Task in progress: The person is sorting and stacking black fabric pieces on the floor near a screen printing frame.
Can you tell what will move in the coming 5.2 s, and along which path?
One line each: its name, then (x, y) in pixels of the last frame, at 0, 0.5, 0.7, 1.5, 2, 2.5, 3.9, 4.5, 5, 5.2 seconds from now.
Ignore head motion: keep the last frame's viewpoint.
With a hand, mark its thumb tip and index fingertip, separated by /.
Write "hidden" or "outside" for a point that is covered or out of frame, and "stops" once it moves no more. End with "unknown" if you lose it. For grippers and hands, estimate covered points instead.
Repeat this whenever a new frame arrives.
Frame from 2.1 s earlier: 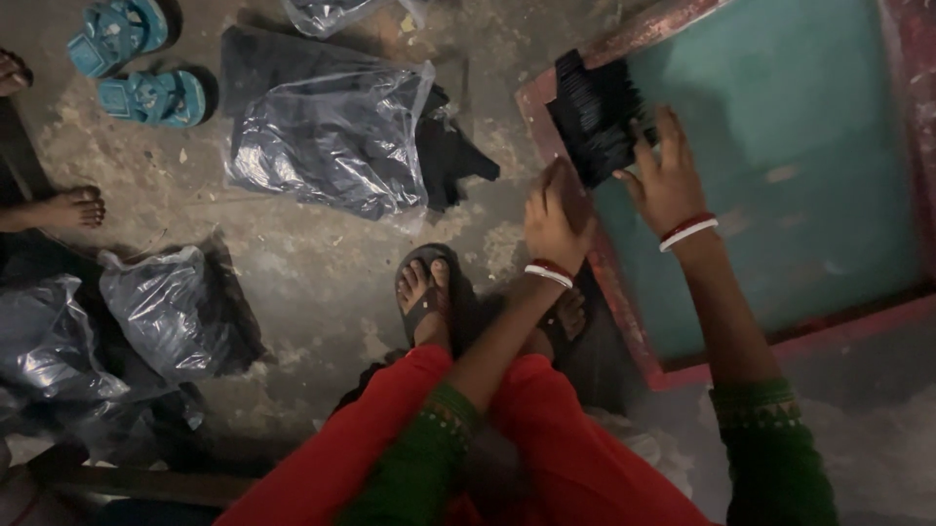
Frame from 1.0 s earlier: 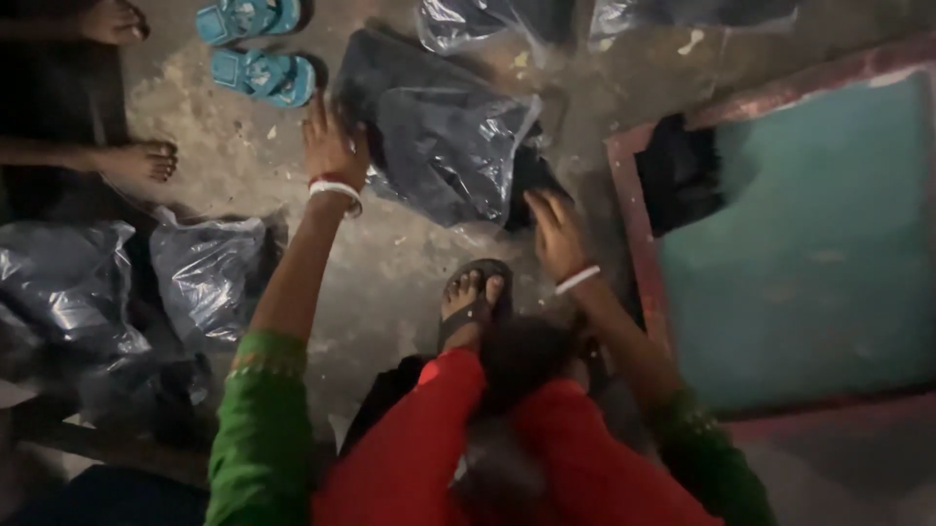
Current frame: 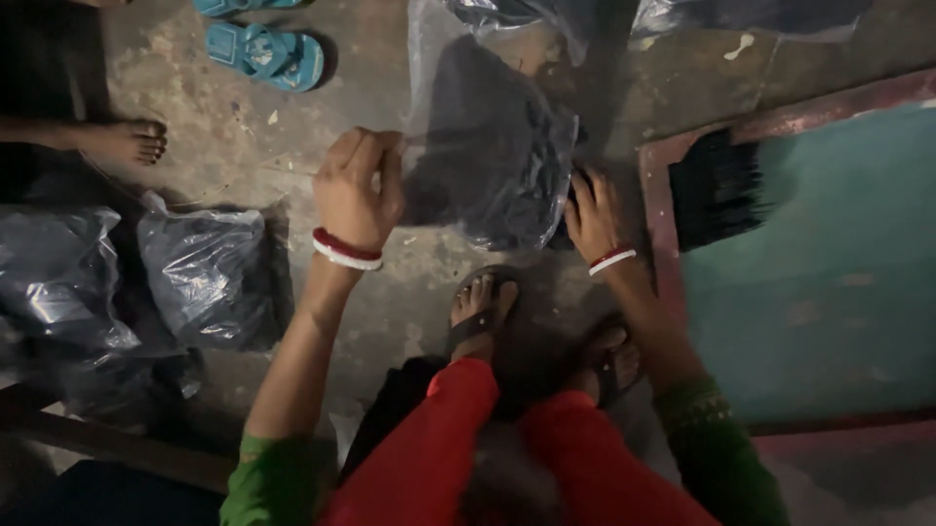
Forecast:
clear plastic bag of black fabric: (475, 134) (425, 111) (379, 103) (383, 131) stops
small bundle of black fabric pieces: hidden hidden hidden (593, 204) (594, 210) (553, 242) (617, 254) (597, 260) stops
left hand: (392, 148)/(396, 145) (275, 124)/(291, 111) (225, 69)/(229, 63) (522, 260)/(521, 250) (584, 234)/(574, 196) (558, 259)/(552, 220) (524, 277)/(512, 212) (563, 281)/(532, 241) (544, 243)/(560, 232) (541, 239)/(559, 235)
right hand: (567, 200)/(573, 169) (567, 199)/(574, 172) (565, 199)/(573, 173) (602, 278)/(605, 266) (601, 230)/(611, 234) (569, 223)/(582, 229) (602, 263)/(614, 247) (594, 261)/(591, 265) (602, 267)/(599, 244) (606, 267)/(608, 243)

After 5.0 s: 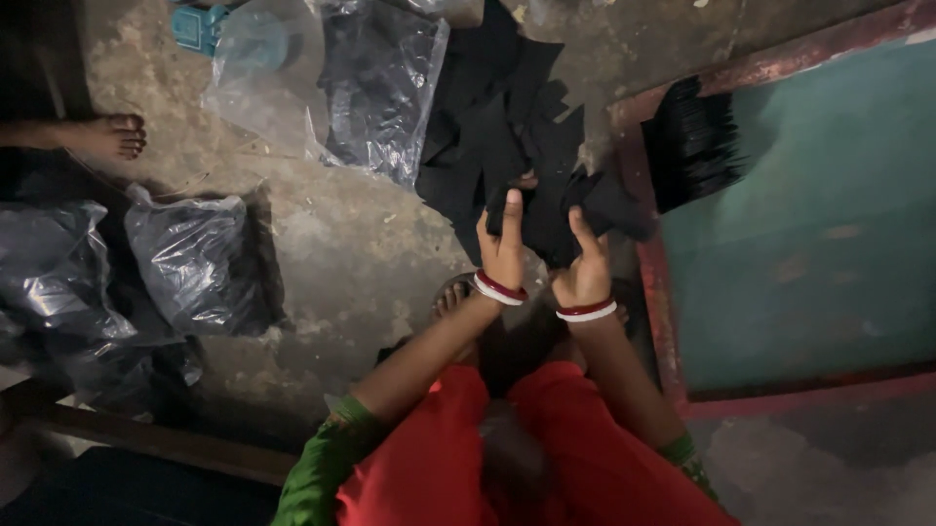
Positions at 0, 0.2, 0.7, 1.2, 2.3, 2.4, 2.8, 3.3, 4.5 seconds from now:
small bundle of black fabric pieces: (567, 212) (569, 212) (563, 208) (558, 209) (552, 209) (553, 209) (559, 211) (614, 209) (529, 228)
left hand: (514, 195)/(530, 184) (510, 191)/(529, 187) (521, 181)/(530, 179) (504, 164)/(526, 182) (515, 187)/(505, 168) (517, 187)/(513, 166) (520, 194)/(528, 180) (493, 166)/(491, 165) (541, 215)/(556, 199)
right hand: (575, 217)/(572, 195) (579, 217)/(581, 194) (559, 219)/(563, 196) (557, 239)/(548, 225) (561, 219)/(565, 224) (561, 217)/(574, 212) (574, 219)/(563, 206) (583, 233)/(596, 254) (538, 229)/(553, 156)

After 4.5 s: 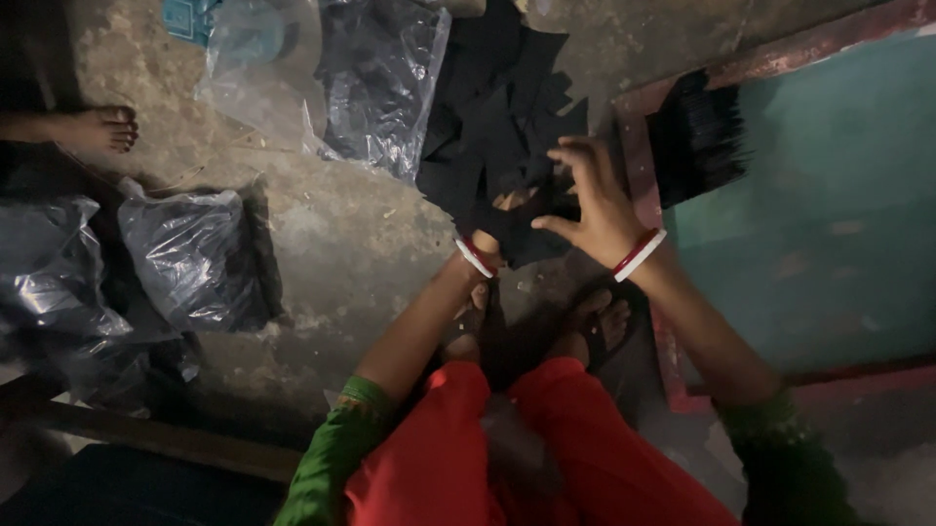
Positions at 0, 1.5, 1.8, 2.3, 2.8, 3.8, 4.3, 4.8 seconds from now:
small bundle of black fabric pieces: (526, 219) (594, 220) (552, 194) (547, 204) (560, 212) (718, 199) stops
left hand: (539, 205)/(554, 189) (589, 241)/(601, 183) (577, 233)/(537, 148) (572, 232)/(536, 166) (565, 233)/(542, 193) (610, 257)/(601, 202) (605, 257)/(599, 202) (581, 256)/(577, 211)
right hand: (537, 222)/(552, 147) (583, 228)/(597, 169) (543, 217)/(555, 163) (550, 208)/(553, 179) (566, 229)/(574, 202) (714, 221)/(735, 185) (684, 225)/(743, 160) (694, 220)/(755, 169)

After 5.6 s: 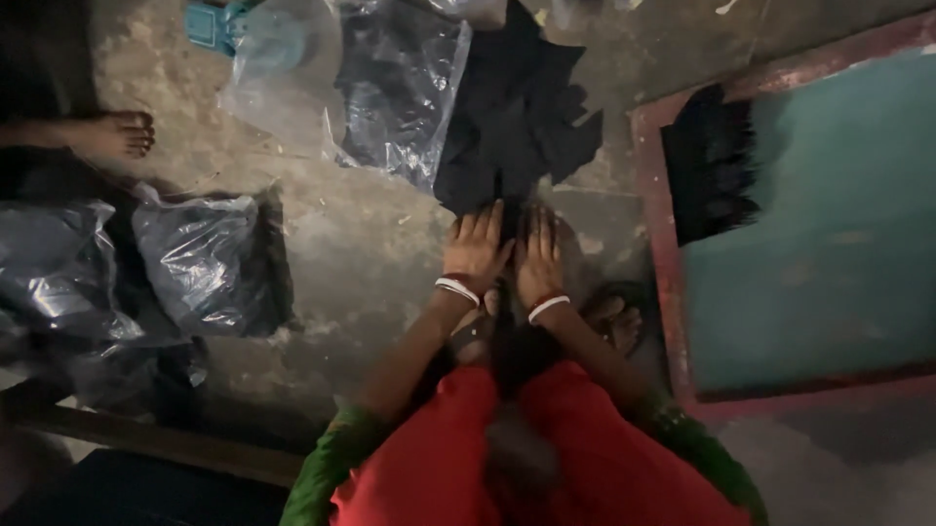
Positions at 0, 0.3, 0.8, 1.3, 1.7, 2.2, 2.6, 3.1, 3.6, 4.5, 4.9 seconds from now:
small bundle of black fabric pieces: (512, 228) (507, 244) (505, 229) (536, 244) (532, 255) (549, 252) (577, 244) (580, 227) (567, 196) (560, 195) (563, 203)
left hand: (511, 244)/(496, 201) (489, 246)/(495, 210) (488, 244)/(489, 214) (518, 241)/(524, 223) (532, 156)/(549, 128) (529, 166)/(535, 159) (559, 157)/(552, 138) (576, 184)/(548, 160) (564, 205)/(551, 164) (569, 218)/(547, 163) (548, 233)/(557, 189)
right hand: (510, 252)/(523, 217) (511, 258)/(519, 227) (507, 240)/(522, 226) (535, 253)/(538, 234) (531, 259)/(557, 236) (540, 271)/(564, 243) (583, 241)/(592, 220) (581, 225)/(591, 206) (571, 225)/(585, 181) (559, 220)/(580, 167) (560, 231)/(576, 215)

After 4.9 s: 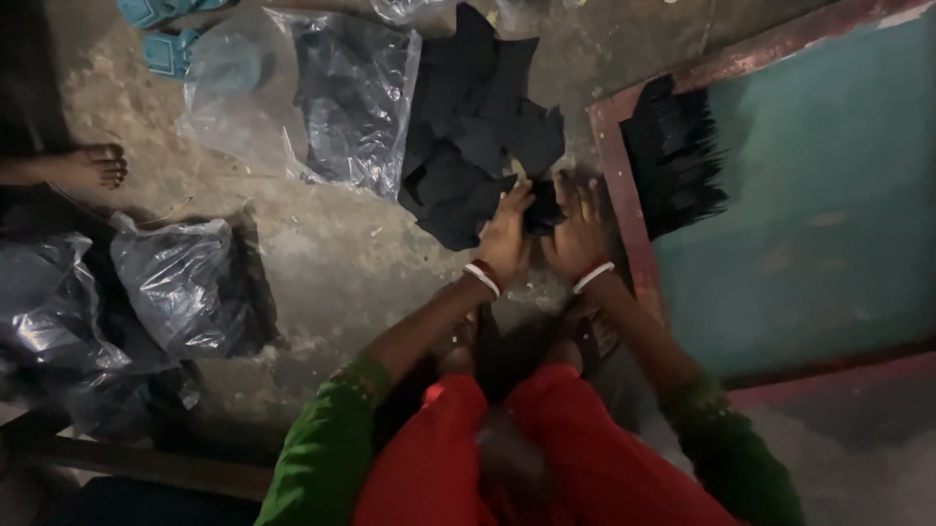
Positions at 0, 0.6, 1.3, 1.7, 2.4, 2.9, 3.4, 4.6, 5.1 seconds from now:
small bundle of black fabric pieces: (543, 206) (546, 205) (633, 258) (704, 261) (694, 223) (684, 225) (687, 229) (679, 215) (679, 215)
left hand: (529, 238)/(534, 194) (534, 229)/(533, 178) (592, 278)/(622, 270) (589, 287)/(590, 254) (581, 281)/(583, 266) (575, 283)/(577, 272) (565, 282)/(577, 266) (554, 287)/(564, 272) (469, 188)/(467, 172)
right hand: (543, 234)/(558, 216) (540, 227)/(573, 194) (626, 281)/(627, 269) (695, 276)/(699, 267) (694, 252)/(716, 214) (683, 252)/(725, 194) (680, 240)/(725, 192) (659, 257)/(746, 209) (514, 237)/(509, 212)

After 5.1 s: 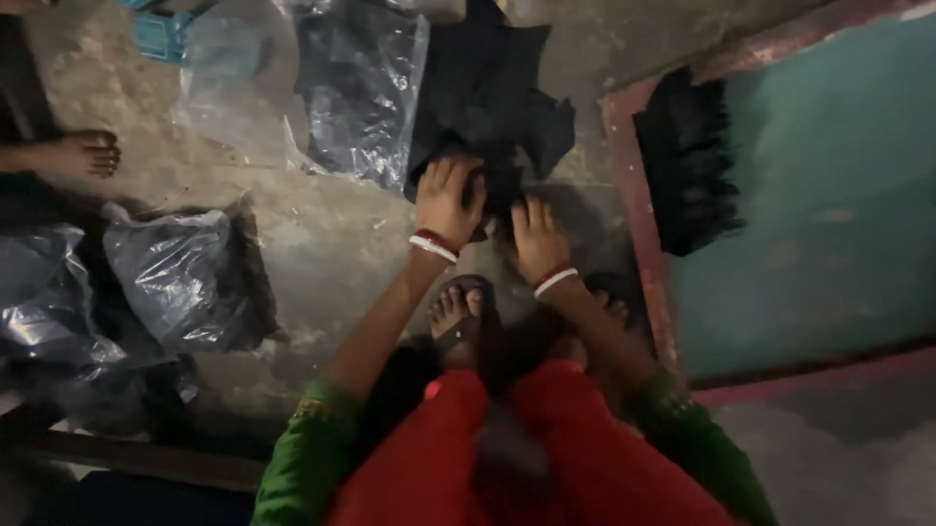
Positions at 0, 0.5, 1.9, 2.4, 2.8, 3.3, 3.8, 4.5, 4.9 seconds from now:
loose pile of black fabric pieces: (486, 111) (486, 111) (429, 129) (448, 129) (448, 131) (440, 112) stops
small bundle of black fabric pieces: hidden hidden (434, 76) (451, 96) (457, 95) (482, 95) (494, 105) (524, 179) (548, 210)
left hand: (480, 179)/(479, 163) (418, 105)/(410, 75) (373, 116)/(358, 86) (445, 139)/(437, 118) (457, 124)/(431, 94) (494, 130)/(481, 87) (506, 126)/(477, 81) (519, 187)/(518, 176) (548, 214)/(544, 200)
right hand: (522, 230)/(517, 204) (505, 167)/(503, 142) (431, 103)/(462, 39) (466, 98)/(473, 49) (472, 107)/(474, 53) (482, 103)/(482, 50) (499, 73)/(506, 73) (550, 173)/(549, 175) (543, 234)/(539, 202)

